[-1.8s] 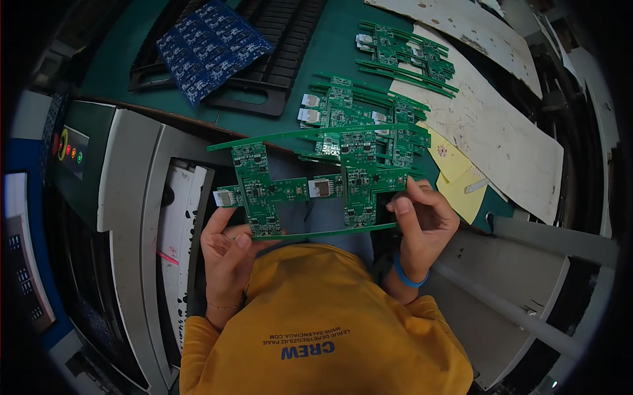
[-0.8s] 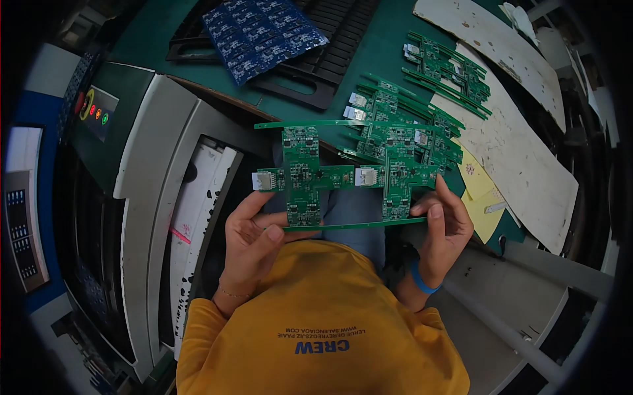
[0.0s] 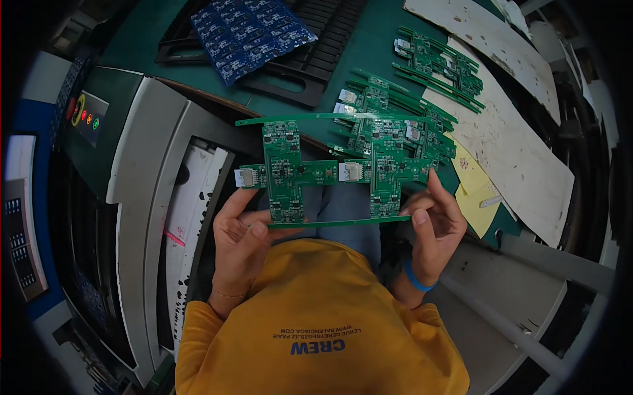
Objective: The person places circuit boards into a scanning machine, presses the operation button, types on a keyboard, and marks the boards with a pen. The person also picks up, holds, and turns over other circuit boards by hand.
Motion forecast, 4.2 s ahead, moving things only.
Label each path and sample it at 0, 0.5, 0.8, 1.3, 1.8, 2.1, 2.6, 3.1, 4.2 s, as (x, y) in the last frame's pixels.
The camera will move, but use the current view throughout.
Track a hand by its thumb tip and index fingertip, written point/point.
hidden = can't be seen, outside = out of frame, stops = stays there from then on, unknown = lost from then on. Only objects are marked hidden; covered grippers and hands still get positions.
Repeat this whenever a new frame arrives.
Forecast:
green circuit board panel: (336, 170) (332, 169) (330, 169) (329, 170) (337, 169) (340, 169) (337, 170) (333, 171) (358, 184)
left hand: (262, 223)/(263, 176) (260, 214)/(259, 171) (259, 208)/(257, 169) (259, 209)/(258, 170) (261, 221)/(259, 176) (264, 226)/(263, 176) (263, 224)/(264, 177) (261, 218)/(265, 174) (288, 228)/(283, 185)

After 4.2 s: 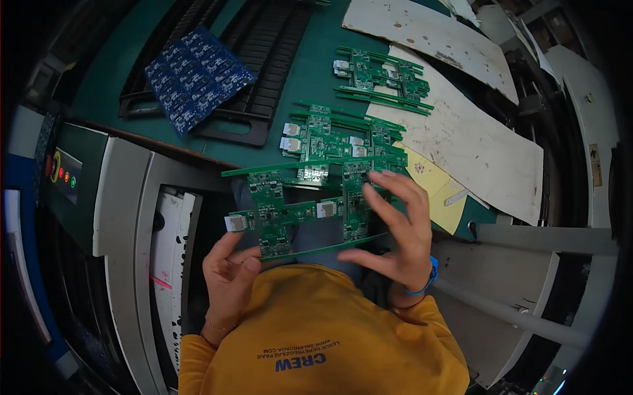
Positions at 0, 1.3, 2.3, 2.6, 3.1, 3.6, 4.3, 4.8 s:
green circuit board panel: (315, 209) (406, 47) (203, 335) stops
blue circuit board panel: (198, 78) (198, 78) (160, 28) (21, 182) (43, 256) (84, 312) (97, 350) (95, 352)
blue circuit board panel: hidden hidden (92, 361) (84, 339) (72, 355) outside outside (166, 390)
left hand: (251, 261)/(243, 222) (245, 241)/(254, 218) (99, 364)/(93, 368) (86, 362)/(83, 358) (82, 378)/(84, 372) outside outside outside
right hand: (350, 247)/(367, 190) (340, 92)/(338, 69) outside unknown

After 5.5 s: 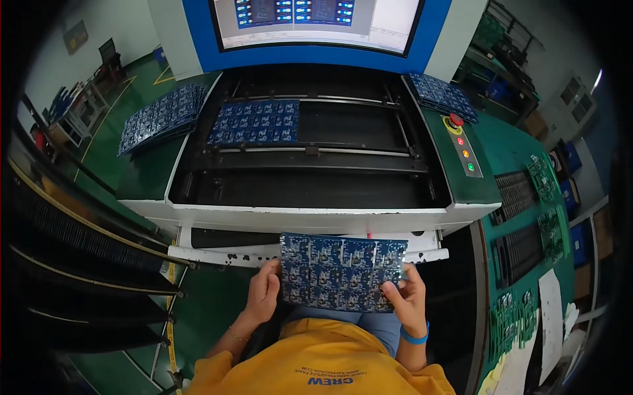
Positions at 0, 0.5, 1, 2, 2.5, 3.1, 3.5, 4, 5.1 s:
blue circuit board panel: (342, 273) (354, 291) (347, 283) (348, 283) (346, 283) (316, 280) (319, 278) (329, 280) (351, 292)
pink marker pen: (369, 236) (369, 236) (369, 236) (369, 236) (369, 236) (369, 236) (369, 250) (417, 281) (414, 305)
white sliding keyboard tray: (277, 250) (290, 266) (290, 259) stops
left hand: (279, 273)/(281, 264) (263, 288)/(260, 279) (220, 275)/(197, 267) (218, 271)/(200, 259) (244, 273)/(236, 258) (275, 274)/(286, 271) (278, 273)/(286, 268) (287, 277)/(293, 273) (316, 297)/(321, 290)
right hand: (382, 286)/(386, 269) (390, 310)/(398, 295) (385, 301)/(390, 286) (385, 297)/(392, 284) (383, 297)/(389, 284) (372, 264)/(371, 258) (373, 255)/(381, 258) (422, 288)/(414, 280) (411, 288)/(413, 290)

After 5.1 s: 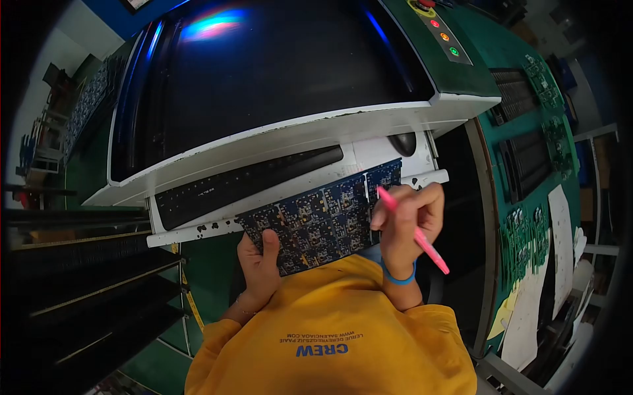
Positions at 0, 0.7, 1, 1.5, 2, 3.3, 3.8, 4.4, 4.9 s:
blue circuit board panel: (318, 217) (310, 181) (112, 130) (79, 110) hidden hidden hidden hidden (88, 101)
blue circuit board panel: hidden hidden hidden hidden (581, 281) (567, 249) hidden (484, 249) (414, 231)
pink marker pen: (413, 230) (427, 217) (424, 206) (433, 210) (356, 170) (345, 160) stops
left hand: (268, 233)/(278, 221) (275, 262)/(289, 247) (96, 187)/(118, 183) (64, 135)/(80, 134) (62, 141)/(73, 144) (445, 170)/(432, 171) (431, 229)/(428, 226) (368, 258)/(371, 205) (345, 267)/(361, 235)
right hand: (404, 201)/(408, 204) (399, 169)/(395, 180) (401, 180)/(405, 184) (415, 182)/(411, 180) (361, 189)/(369, 159) (556, 246)/(559, 243) (579, 270)/(588, 268) (498, 248)/(505, 214) (461, 214)/(454, 205)

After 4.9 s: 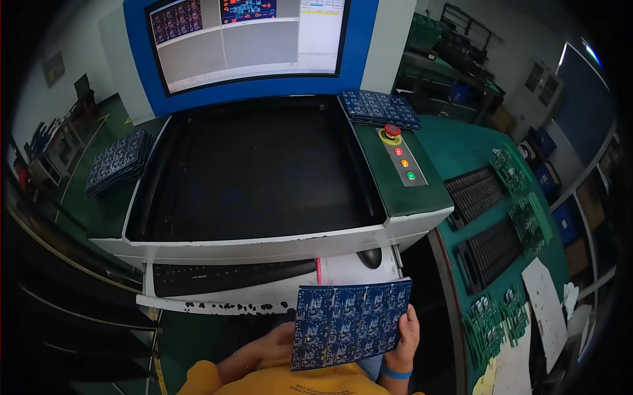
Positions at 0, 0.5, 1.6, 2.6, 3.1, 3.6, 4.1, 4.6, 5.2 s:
blue circuit board panel: hidden hidden hidden hidden hidden (171, 144) (191, 167) (247, 173) (115, 154)
blue circuit board panel: (350, 323) (332, 314) (330, 314) (295, 317) (294, 312) (304, 314) (309, 317) (325, 300) (258, 177)
left hand: (304, 346)/(320, 325) (277, 291)/(304, 295) (279, 292)/(303, 295) (264, 289)/(291, 290) (264, 285)/(291, 287) (219, 269)/(226, 259) (189, 174)/(180, 163) (213, 161)/(198, 167) (83, 189)/(91, 186)
right hand: (403, 311)/(398, 304) (390, 312)/(383, 309) (385, 311)/(378, 309) (345, 301)/(341, 291) (339, 303)/(336, 294) (349, 297)/(346, 286) (385, 293)/(383, 277) (405, 306)/(404, 287) (328, 174)/(336, 135)

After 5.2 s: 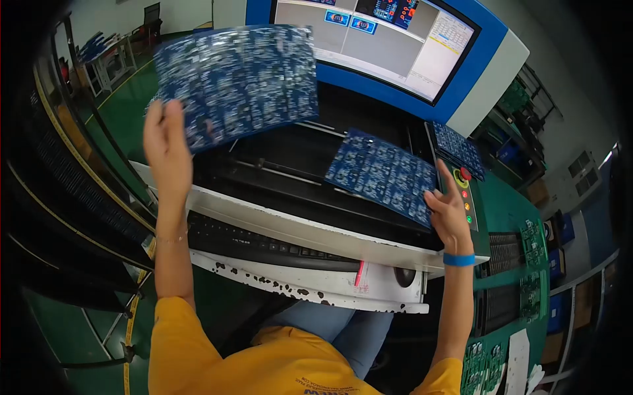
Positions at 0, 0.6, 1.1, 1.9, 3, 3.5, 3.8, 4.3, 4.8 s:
blue circuit board panel: (237, 84) (143, 189) (165, 197) (204, 209) (354, 295) (353, 299) (353, 296) (346, 298) (306, 290)
blue circuit board panel: (384, 176) (326, 155) (323, 154) (290, 135) (290, 135) (290, 135) hidden hidden hidden
left hand: (175, 103)/(181, 105) (110, 245)/(109, 237) unknown
right hand: (425, 195)/(438, 164) (360, 164)/(364, 146) (356, 163)/(361, 145) (455, 205)/(471, 197) (388, 318)/(394, 304) (383, 321)/(389, 308) (383, 317)/(388, 306) (373, 317)/(377, 304) (367, 281)/(375, 275)

